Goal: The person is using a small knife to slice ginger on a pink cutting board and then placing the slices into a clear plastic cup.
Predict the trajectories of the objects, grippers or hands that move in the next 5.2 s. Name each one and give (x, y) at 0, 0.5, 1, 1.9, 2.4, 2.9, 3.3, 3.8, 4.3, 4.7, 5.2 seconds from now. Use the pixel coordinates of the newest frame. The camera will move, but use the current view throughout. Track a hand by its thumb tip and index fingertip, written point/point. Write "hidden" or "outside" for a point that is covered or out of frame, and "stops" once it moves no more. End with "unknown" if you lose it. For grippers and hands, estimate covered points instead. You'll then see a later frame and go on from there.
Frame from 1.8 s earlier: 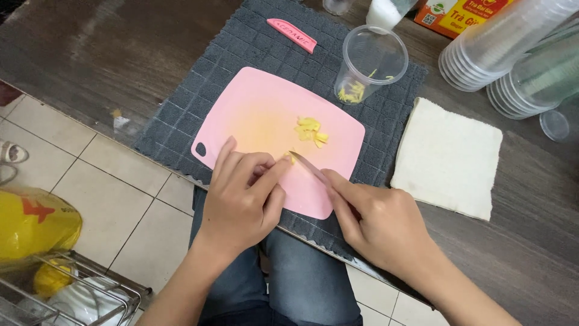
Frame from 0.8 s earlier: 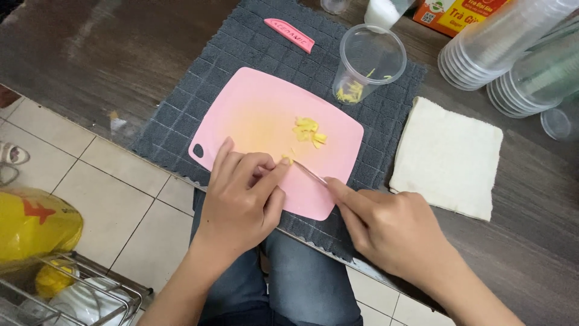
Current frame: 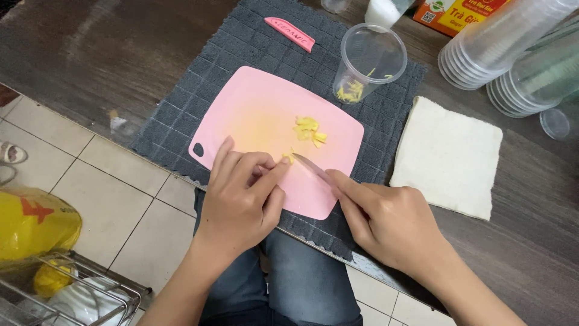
small knife with pink handle: (316, 170) (316, 169) (327, 166) (305, 168) (305, 170) (320, 172) (316, 169) (317, 168) (319, 169) (312, 170) (304, 168)
right hand: (344, 197)/(328, 170) (342, 196)/(328, 169) (348, 186)/(333, 165) (329, 197)/(314, 166) (332, 198)/(313, 171) (347, 201)/(331, 173) (343, 198)/(326, 167) (344, 196)/(327, 167) (345, 198)/(329, 169) (339, 197)/(325, 171) (329, 195)/(312, 169)

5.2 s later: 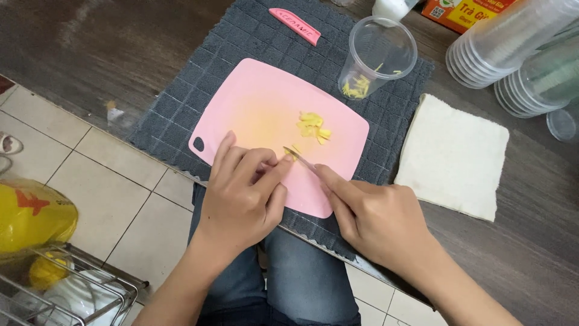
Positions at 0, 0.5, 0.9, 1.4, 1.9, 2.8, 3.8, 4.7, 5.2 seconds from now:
small knife with pink handle: (308, 165) (323, 173) (327, 171) (327, 166) (311, 166) (317, 172) (319, 166) (310, 167) (324, 168)
right hand: (333, 192)/(316, 165) (353, 198)/(331, 172) (347, 190)/(330, 170) (348, 187)/(332, 168) (337, 191)/(322, 166) (347, 200)/(330, 178) (341, 191)/(330, 167) (337, 196)/(319, 169) (351, 196)/(335, 168)

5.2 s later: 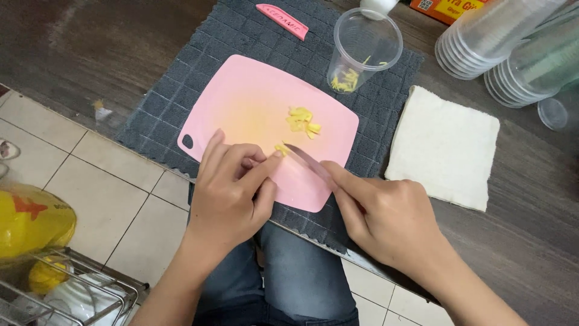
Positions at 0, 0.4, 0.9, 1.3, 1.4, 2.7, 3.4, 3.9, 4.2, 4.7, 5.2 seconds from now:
small knife with pink handle: (313, 164) (311, 163) (323, 171) (308, 163) (308, 162) (318, 168) (318, 163) (318, 168) (318, 165) (321, 161) (313, 167)
left hand: (263, 172)/(280, 159) (263, 171)/(280, 159) (265, 171)/(281, 157) (262, 171)/(278, 158) (263, 172)/(278, 158) (264, 170)/(279, 158) (262, 171)/(279, 159) (262, 170)/(281, 157) (262, 171)/(280, 156) (259, 170)/(274, 159) (261, 167)/(272, 150)
right hand: (340, 191)/(324, 163) (338, 187)/(321, 163) (339, 182)/(318, 168) (334, 188)/(321, 163) (332, 188)/(319, 163) (335, 186)/(322, 165) (341, 185)/(330, 163) (340, 189)/(329, 166) (342, 186)/(330, 166) (346, 182)/(335, 163) (337, 187)/(327, 169)

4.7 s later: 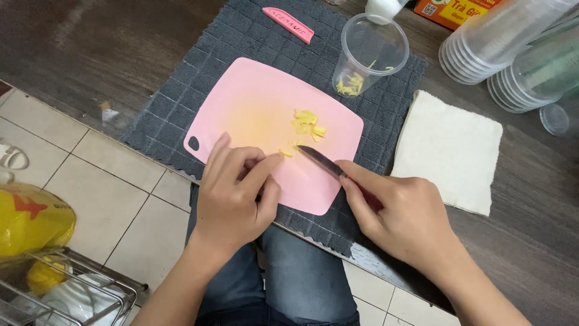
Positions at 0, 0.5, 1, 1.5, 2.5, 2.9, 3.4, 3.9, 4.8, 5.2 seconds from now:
small knife with pink handle: (326, 164) (317, 169) (315, 173) (312, 169) (302, 169) (297, 167) (317, 169) (318, 164) (305, 167) (304, 168)
left hand: (264, 172)/(279, 161) (266, 169)/(277, 152) (272, 170)/(284, 152) (276, 173)/(281, 164) stops
right hand: (350, 185)/(339, 166) (341, 190)/(331, 172) (341, 197)/(328, 172) (335, 193)/(322, 171) (330, 198)/(315, 173) (325, 200)/(310, 172) (346, 199)/(333, 174) (346, 193)/(333, 169) (334, 196)/(320, 172) (332, 197)/(316, 172)

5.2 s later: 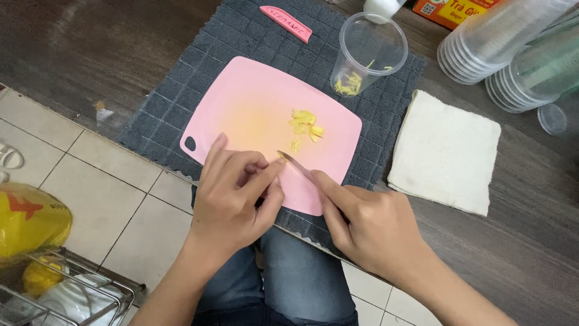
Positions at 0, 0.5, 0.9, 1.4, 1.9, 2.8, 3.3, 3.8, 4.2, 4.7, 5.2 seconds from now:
small knife with pink handle: (301, 168) (295, 167) (311, 176) (313, 170) (313, 169) (301, 170) (296, 167) (314, 172) (306, 171) stops
right hand: (330, 198)/(313, 172) (323, 198)/(307, 169) (342, 207)/(324, 181) (343, 195)/(325, 173) (340, 195)/(325, 173) (329, 199)/(312, 172) (323, 196)/(303, 167) (341, 197)/(329, 178) (327, 195)/(318, 178) stops

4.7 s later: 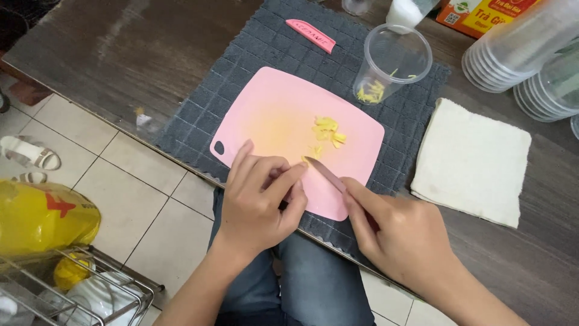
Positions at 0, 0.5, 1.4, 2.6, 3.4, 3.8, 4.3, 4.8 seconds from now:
small knife with pink handle: (330, 177) (330, 176) (326, 175) (319, 175) (339, 174) (351, 179) (326, 176) (325, 174)
right hand: (353, 203)/(345, 186) (352, 200)/(343, 185) (350, 202)/(337, 180) (348, 206)/(329, 179) (368, 200)/(355, 176) (368, 193)/(346, 179) (349, 201)/(338, 186) (344, 198)/(332, 177)

